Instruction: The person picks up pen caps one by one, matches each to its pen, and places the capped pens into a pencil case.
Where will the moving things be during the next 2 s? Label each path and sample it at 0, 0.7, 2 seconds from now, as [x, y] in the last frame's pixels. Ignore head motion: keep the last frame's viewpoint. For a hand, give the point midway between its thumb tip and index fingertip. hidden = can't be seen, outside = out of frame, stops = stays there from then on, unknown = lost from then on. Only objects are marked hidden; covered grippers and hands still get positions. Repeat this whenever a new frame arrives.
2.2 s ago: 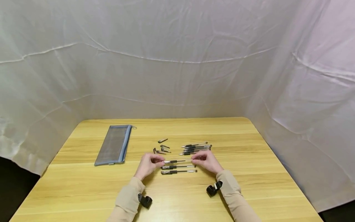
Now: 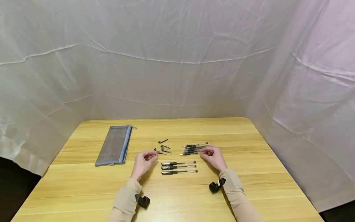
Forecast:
left hand: [159, 155] [157, 155] [152, 150]

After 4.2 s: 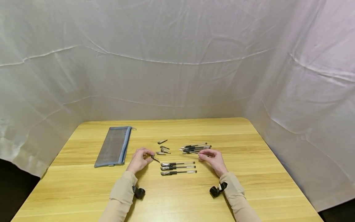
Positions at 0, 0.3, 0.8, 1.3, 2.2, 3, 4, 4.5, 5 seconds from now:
black gel pen: [195, 153] [195, 153] [195, 153] [194, 153] [189, 154] [186, 154] [186, 155] [184, 155] [182, 156]
clear pen cap with black clip: [155, 159] [156, 158] [156, 159] [156, 158] [164, 153] [168, 154] stops
left hand: [154, 158] [153, 159] [154, 159] [154, 158] [164, 153] [166, 154] [167, 154] [168, 155] [168, 157]
right hand: [200, 154] [200, 154] [200, 154] [200, 154] [195, 155] [194, 156] stops

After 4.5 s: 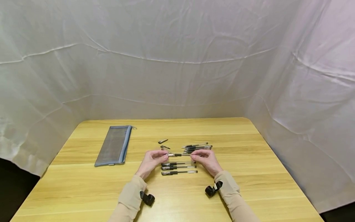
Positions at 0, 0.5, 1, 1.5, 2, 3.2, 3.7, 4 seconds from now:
black gel pen: [185, 155] [183, 155] [183, 156] [180, 157] stops
left hand: [169, 155] [169, 156] [169, 157] [164, 159] [164, 159] [162, 156] stops
right hand: [193, 156] [192, 156] [191, 156] [193, 157] [193, 158] [201, 151] stops

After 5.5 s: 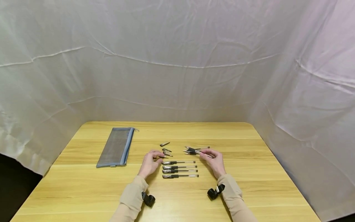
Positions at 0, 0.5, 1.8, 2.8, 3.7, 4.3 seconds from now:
black gel pen: [199, 152] [199, 152] [196, 152] [191, 153] [188, 154] [192, 152]
clear pen cap with black clip: [163, 157] [163, 158] [167, 154] [172, 156] stops
left hand: [164, 158] [163, 157] [168, 155] [172, 157] stops

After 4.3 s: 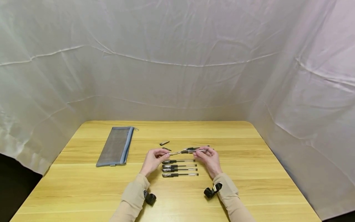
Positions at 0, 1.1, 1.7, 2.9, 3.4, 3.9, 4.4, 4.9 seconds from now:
black gel pen: [192, 151] [188, 154] [186, 155] [180, 157] stops
right hand: [198, 151] [195, 154] [193, 155] [193, 156] [193, 157] [204, 150] stops

